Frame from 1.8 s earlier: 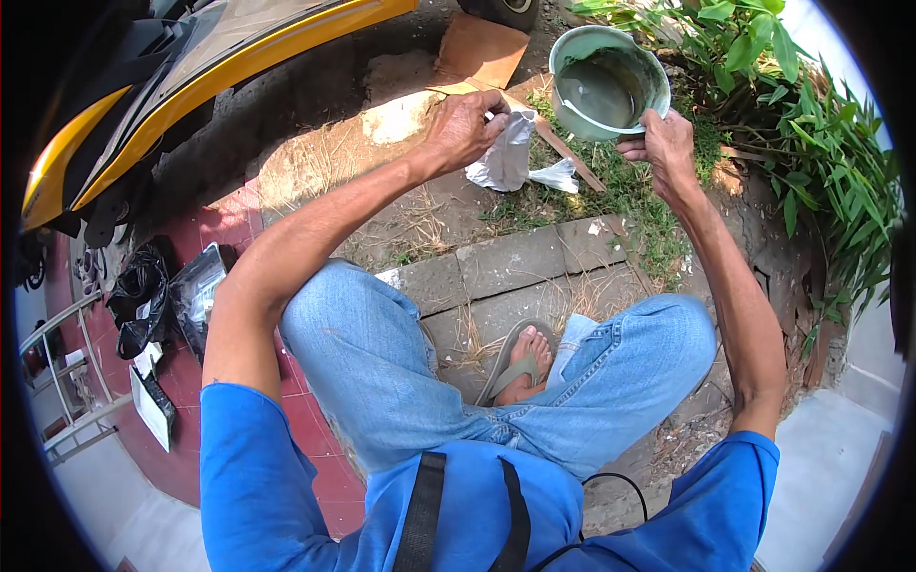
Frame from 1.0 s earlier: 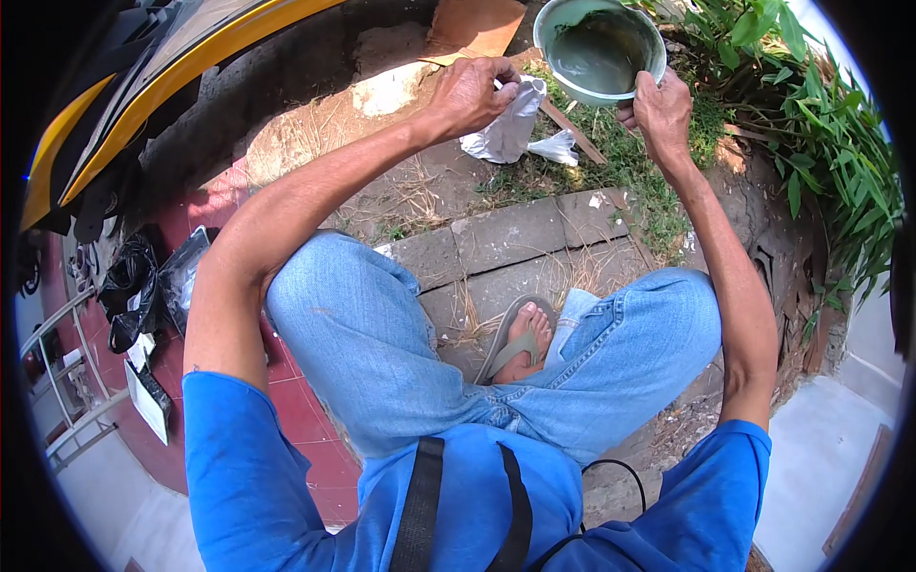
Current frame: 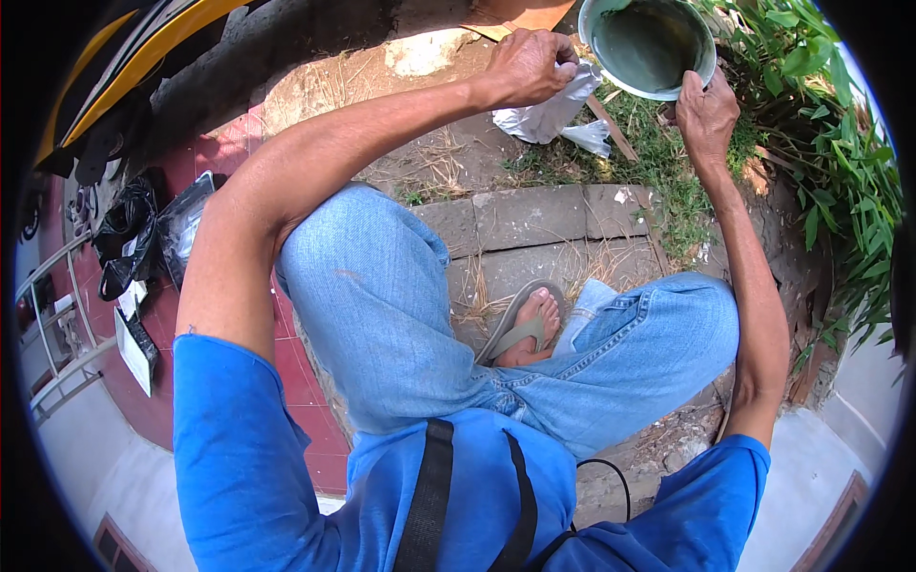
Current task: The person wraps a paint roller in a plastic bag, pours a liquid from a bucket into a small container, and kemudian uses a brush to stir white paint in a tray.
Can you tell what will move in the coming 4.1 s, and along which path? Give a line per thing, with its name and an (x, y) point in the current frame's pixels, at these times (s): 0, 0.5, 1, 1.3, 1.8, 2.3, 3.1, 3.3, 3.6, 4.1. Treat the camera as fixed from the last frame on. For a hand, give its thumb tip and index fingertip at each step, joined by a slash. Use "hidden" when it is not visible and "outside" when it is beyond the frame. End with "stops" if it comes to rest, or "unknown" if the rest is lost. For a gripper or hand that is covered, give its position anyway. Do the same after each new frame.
right hand: (694, 68)/(690, 68) (697, 68)/(695, 68) (699, 67)/(697, 67) (701, 68)/(700, 68) (701, 67)/(701, 63) (702, 69)/(703, 59) (702, 64)/(705, 65) (700, 64)/(705, 57) stops

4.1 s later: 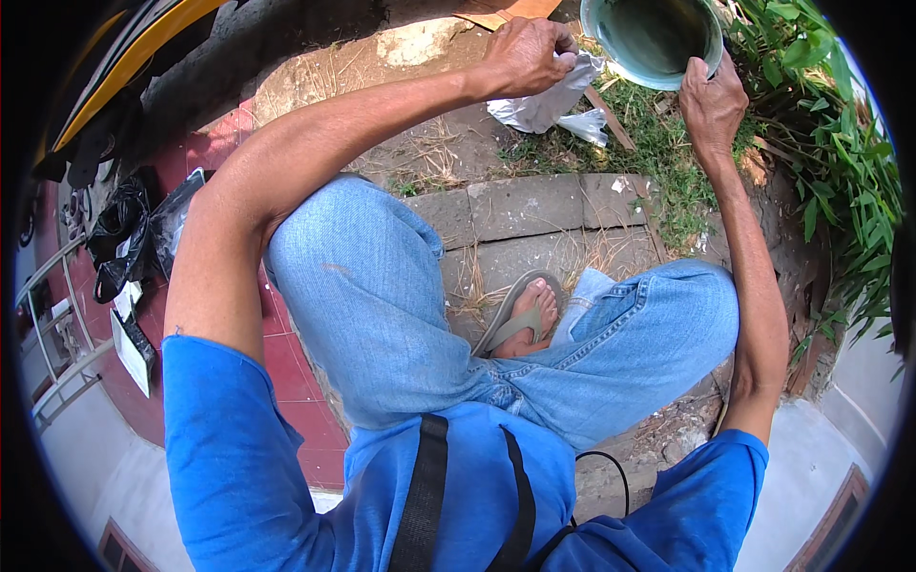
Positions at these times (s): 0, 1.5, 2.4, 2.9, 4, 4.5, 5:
small green bucket: (651, 33) (629, 51) (310, 191) (261, 238) hidden (336, 337) (336, 337)
white plastic bag: (544, 102) (474, 26) (185, 456) (159, 493) (683, 137) (558, 92) (583, 110)
left hand: (573, 55)/(567, 48) outside unknown
right hand: (696, 52)/(701, 41) (670, 70)/(663, 71) (337, 167)/(327, 161) (291, 197)/(282, 165) (733, 36)/outside (670, 65)/outside (610, 6)/outside

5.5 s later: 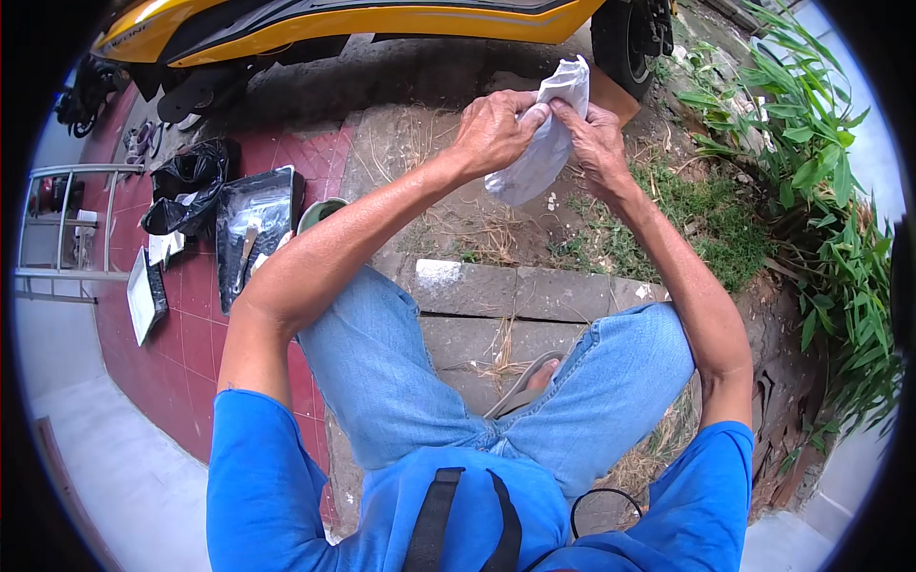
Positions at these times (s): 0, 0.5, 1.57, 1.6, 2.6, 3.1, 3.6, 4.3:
white plastic bag: (541, 140) (539, 164) (538, 141) (538, 142) (534, 147) (550, 118) (560, 105) (540, 101)
left hand: (554, 107)/(544, 102) (569, 97)/(546, 106) (551, 73)/(552, 75) (551, 72)/(553, 75) (548, 75)/(548, 79) (495, 109)/(493, 141) (523, 57)/(517, 74) (489, 90)/(492, 96)
right hand: (555, 99)/(547, 105) (554, 105)/(553, 97) (563, 79)/(558, 74) (563, 79)/(557, 75) (558, 81)/(549, 77) (584, 51)/(568, 50) (645, 97)/(638, 95) (627, 56)/(621, 53)

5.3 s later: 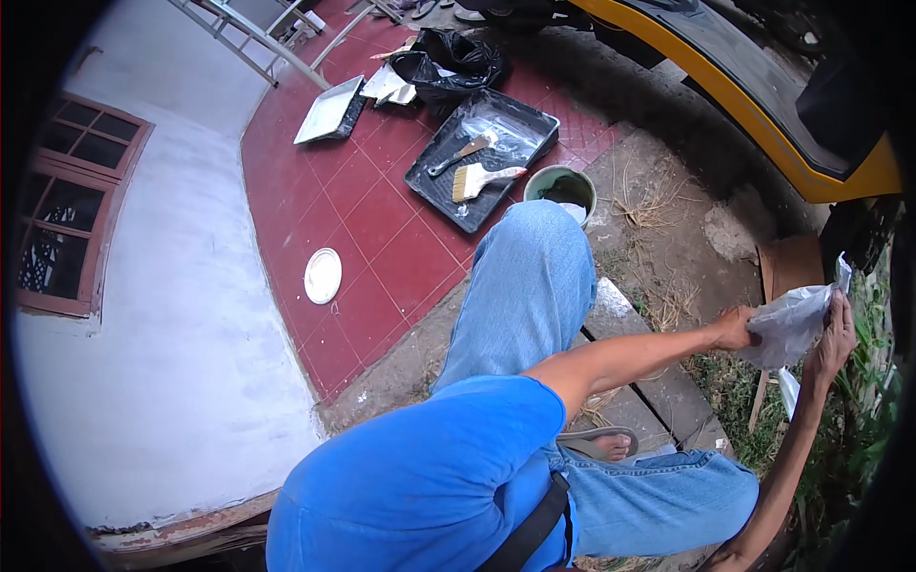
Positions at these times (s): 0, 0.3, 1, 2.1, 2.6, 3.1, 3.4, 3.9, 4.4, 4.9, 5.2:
white plastic bag: (789, 325) (799, 306) (823, 305) (839, 265) (786, 289) (781, 287) (782, 298) (774, 313) (801, 315) (786, 306) (794, 307)
left hand: (759, 342)/(766, 320) (756, 298)/(759, 286) (702, 176)/(744, 188) (839, 237)/(839, 215) (753, 275)/(752, 281) (779, 305)/(779, 266) (772, 328)/(770, 287) (748, 325)/(752, 301) (787, 302)/(792, 279) (742, 317)/(760, 273) (780, 338)/(786, 281)
right hand: (836, 291)/(832, 282) (862, 304)/(861, 297) (876, 310)/(875, 298) (853, 306)/(849, 290) (853, 275)/(846, 268) (813, 263)/(804, 264) (811, 272)/(800, 275) (810, 277)/(801, 279) (829, 331)/(828, 325) (838, 301)/(831, 301) (828, 291)/(820, 288)

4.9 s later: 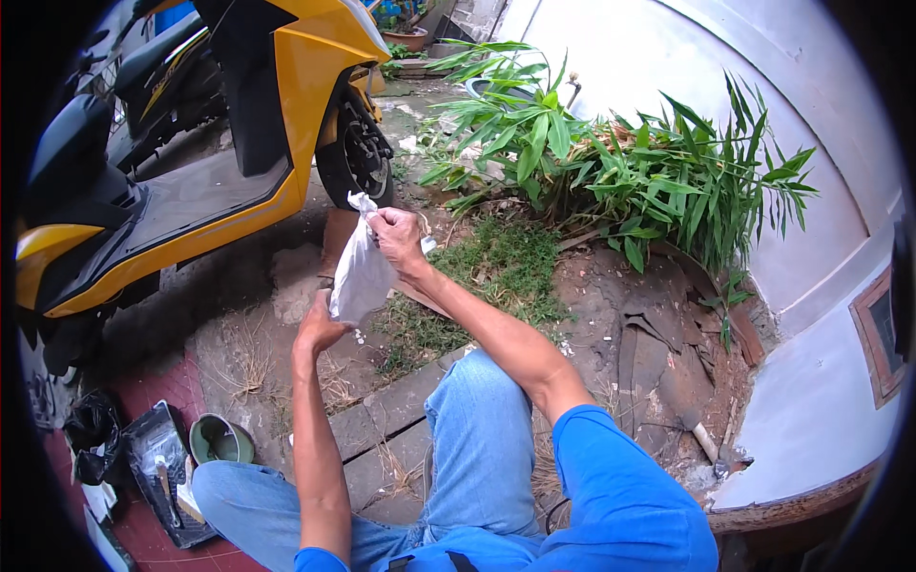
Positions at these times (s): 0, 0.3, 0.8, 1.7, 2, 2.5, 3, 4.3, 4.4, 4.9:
white plastic bag: (361, 269) (356, 268) (352, 273) (350, 274) (350, 272) (368, 277) (410, 279) (412, 277) (411, 278) (398, 270)
left hand: (356, 315)/(331, 282) (381, 286)/(340, 263) (355, 294)/(335, 281) (365, 305)/(335, 286) (357, 301)/(329, 282) (380, 318)/(352, 296) (402, 324)/(386, 302) (407, 316)/(390, 296) (415, 316)/(391, 298) (407, 302)/(392, 290)
right hand: (376, 210)/(375, 217) (350, 231)/(347, 237) (345, 217)/(338, 222) (339, 217)/(335, 224) (339, 217)/(335, 224) (346, 217)/(343, 224) (403, 216)/(405, 227) (420, 218)/(418, 231) (415, 217)/(414, 230) (406, 215)/(404, 225)

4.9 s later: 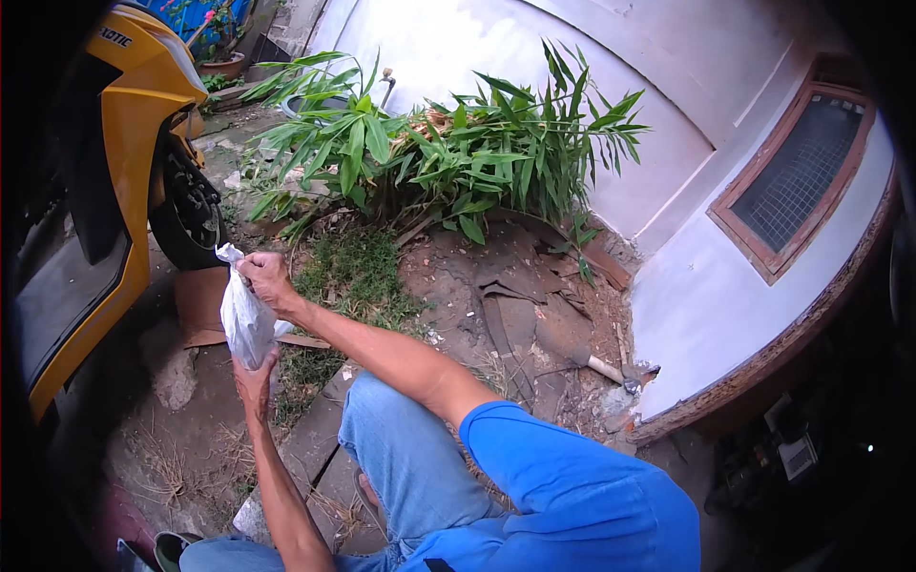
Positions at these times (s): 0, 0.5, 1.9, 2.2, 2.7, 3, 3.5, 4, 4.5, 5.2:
white plastic bag: (248, 315) (241, 327) (207, 309) (176, 286) (114, 299) hidden hidden hidden hidden hidden
left hand: (266, 344)/(248, 336) (249, 333)/(233, 324) (191, 319)/(185, 311) (151, 315)/(146, 304) (78, 307)/(88, 299) unknown
right hand: (240, 257)/(240, 268) (221, 269)/(222, 277) (217, 274)/(209, 261) (204, 294)/(199, 277) (151, 362)/(150, 321) (79, 404)/(86, 339) unknown

